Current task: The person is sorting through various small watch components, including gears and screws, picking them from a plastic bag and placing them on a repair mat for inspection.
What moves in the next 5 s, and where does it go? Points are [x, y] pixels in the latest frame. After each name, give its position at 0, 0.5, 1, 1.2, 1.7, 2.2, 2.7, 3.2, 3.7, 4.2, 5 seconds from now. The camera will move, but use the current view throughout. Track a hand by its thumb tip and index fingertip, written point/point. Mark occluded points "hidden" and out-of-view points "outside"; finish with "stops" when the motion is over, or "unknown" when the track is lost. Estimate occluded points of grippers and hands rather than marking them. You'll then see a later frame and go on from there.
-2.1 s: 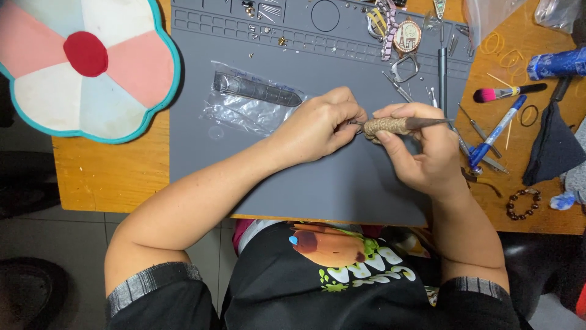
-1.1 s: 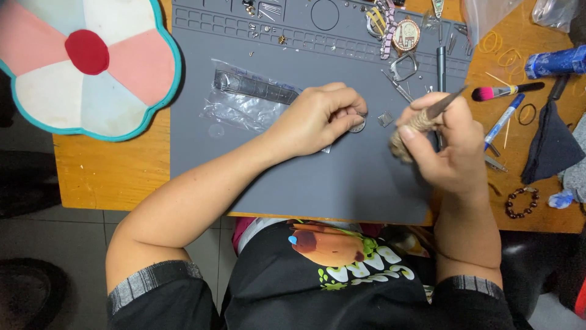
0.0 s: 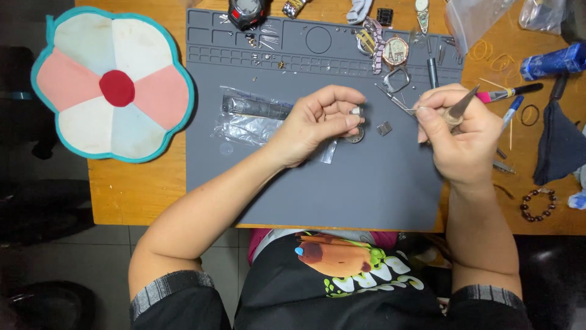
twine-wrapped metal awl: [456, 113] [413, 134] [405, 138] [400, 138] [404, 131] [406, 132] [395, 135] [394, 135] [393, 132] [409, 117] [388, 133]
small silver watch clasp piece: [357, 112] [367, 130] [365, 132] [365, 131] [364, 126] [363, 122] [361, 126] hidden hidden hidden hidden
thin metal pin: [411, 110] [376, 128] [372, 132] [372, 132] [371, 131] hidden hidden hidden hidden hidden hidden
left hand: [355, 119]/[361, 104] [363, 137]/[369, 126] [366, 136]/[370, 133] [368, 134]/[372, 134] [366, 133]/[365, 135] [361, 126]/[358, 132] [364, 131]/[367, 124] [362, 129]/[365, 128] [359, 136]/[358, 138] [356, 131]/[354, 135] [353, 132]/[351, 134]
right hand: [417, 106]/[422, 107] [383, 123]/[386, 129] [380, 125]/[380, 131] [377, 127]/[378, 131] [378, 124]/[377, 127] [377, 122]/[380, 127] [372, 124]/[374, 132] [373, 124]/[374, 131] [370, 128]/[375, 136] [423, 102]/[403, 109] [381, 134]/[386, 123]

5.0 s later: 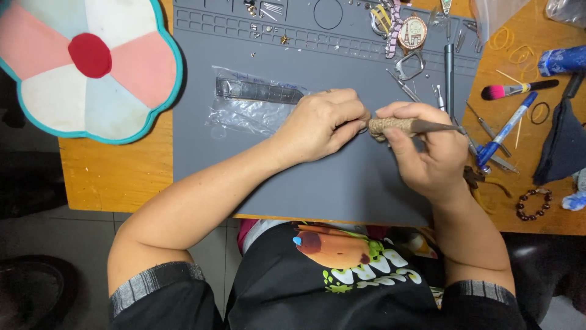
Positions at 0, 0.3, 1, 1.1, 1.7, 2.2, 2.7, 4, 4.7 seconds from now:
right hand: [397, 126]/[403, 115] [392, 121]/[404, 113] [393, 124]/[402, 117] [397, 123]/[406, 118] [395, 120]/[404, 116] [391, 120]/[400, 115] [389, 121]/[398, 115] stops

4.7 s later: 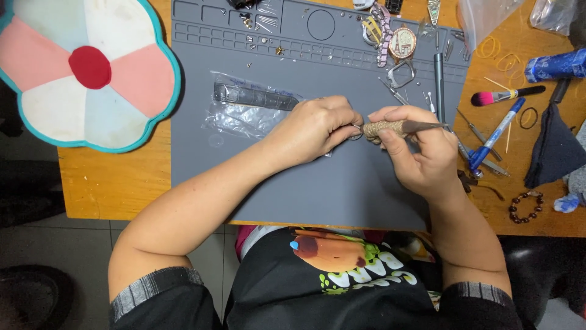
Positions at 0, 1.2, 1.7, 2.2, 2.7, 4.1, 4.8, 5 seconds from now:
twine-wrapped metal awl: [396, 127] [373, 173] stops
small silver watch clasp piece: [356, 127] hidden [331, 74] [346, 81] [350, 93] [319, 66] stops
square metal watch band link: hidden hidden [394, 126] [394, 126] [408, 124] [392, 124] [380, 123] [376, 119]
left hand: [358, 129]/[356, 128] [378, 134]/[380, 134] [340, 73]/[342, 67] [350, 89]/[357, 71] [359, 98]/[368, 92] [389, 134]/[399, 108] [387, 136]/[385, 105] [391, 126]/[391, 116]
right hand: [381, 125]/[387, 119] [376, 139]/[368, 141] [417, 115]/[419, 117] [409, 124]/[407, 114] [406, 128]/[414, 123] [401, 126]/[406, 107] [387, 122]/[389, 106] [377, 126]/[382, 111]

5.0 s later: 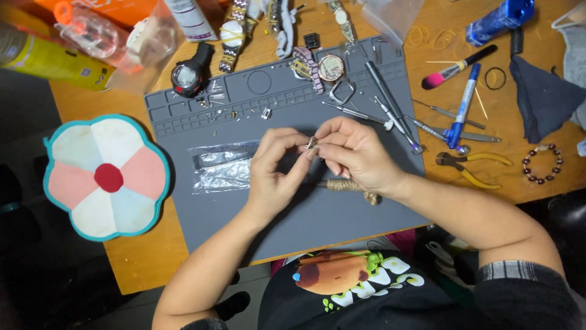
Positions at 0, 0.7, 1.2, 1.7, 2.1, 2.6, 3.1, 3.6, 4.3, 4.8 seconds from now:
twine-wrapped metal awl: [347, 185] [347, 185] [356, 183] [403, 120] [366, 123] [340, 127] [338, 130] [335, 135] [326, 136] [332, 154]
square metal watch band link: [311, 144] [297, 136] [302, 148] [304, 154] [299, 156] [306, 147] [308, 152] [305, 151] [296, 148] [295, 148]
left hand: [313, 149]/[309, 142] [293, 135]/[298, 133] [303, 154]/[303, 150] [305, 159]/[304, 157] [301, 163]/[303, 160] [299, 151]/[308, 137] [302, 154]/[306, 148] [303, 158]/[303, 147] [294, 151]/[299, 150] [294, 153]/[297, 153]
right hand: [320, 148]/[320, 134] [461, 137]/[461, 133] [361, 191]/[361, 177] [388, 128]/[390, 112] [355, 126]/[360, 111] [320, 146]/[315, 140] [315, 150]/[312, 145] [312, 156]/[310, 151] [315, 146]/[307, 143] [327, 161]/[310, 152]

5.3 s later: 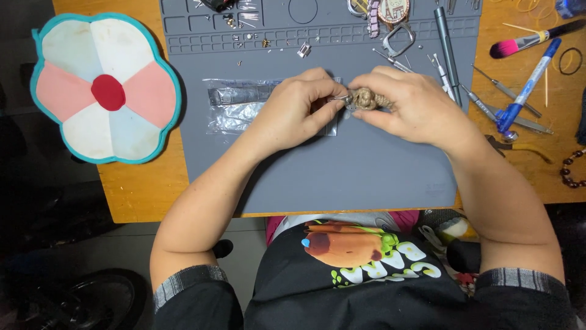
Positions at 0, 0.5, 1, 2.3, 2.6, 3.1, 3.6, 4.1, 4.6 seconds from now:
twine-wrapped metal awl: [368, 99] [370, 92] [370, 92] [380, 69] [379, 69] [383, 69] [377, 73] [381, 75] [389, 75]
left hand: [338, 99]/[345, 99] [338, 95]/[342, 90] [341, 98]/[346, 93] [340, 102]/[341, 97] [339, 102]/[340, 98] [339, 102]/[341, 97] [339, 102]/[340, 97] [350, 100]/[342, 100] [358, 98]/[352, 95]
right hand: [362, 114]/[354, 87] [361, 109]/[361, 82] [361, 108]/[361, 81] [367, 66]/[383, 41] [366, 69]/[379, 44] [369, 68]/[382, 44] [362, 72]/[374, 46] [362, 78]/[373, 52] [368, 85]/[375, 54]

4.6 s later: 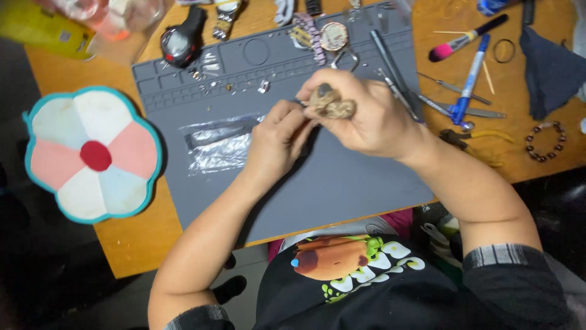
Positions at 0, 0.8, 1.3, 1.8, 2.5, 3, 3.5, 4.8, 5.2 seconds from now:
twine-wrapped metal awl: [325, 103] [312, 132] [330, 99] [332, 99] [326, 100] [323, 99] [307, 99] [328, 99] [324, 103]
yellow-handled end-cutting pliers: [470, 143] [470, 143] [470, 143] [470, 143] [470, 143] [470, 143] [470, 143] [340, 69] [327, 79]
left hand: [315, 121]/[310, 120] [317, 122]/[316, 121] [317, 123]/[310, 119] [313, 122]/[310, 115] [315, 121]/[305, 120] [315, 120]/[303, 125] [315, 113]/[316, 109] [317, 117]/[301, 124] [318, 117]/[304, 123]
right hand: [310, 113]/[309, 88] [327, 137]/[337, 65] [315, 112]/[312, 80] [310, 109]/[319, 77] [307, 110]/[311, 79] [306, 120]/[307, 71] [473, 161]/[489, 147] [347, 85]/[375, 79] [334, 85]/[364, 84]

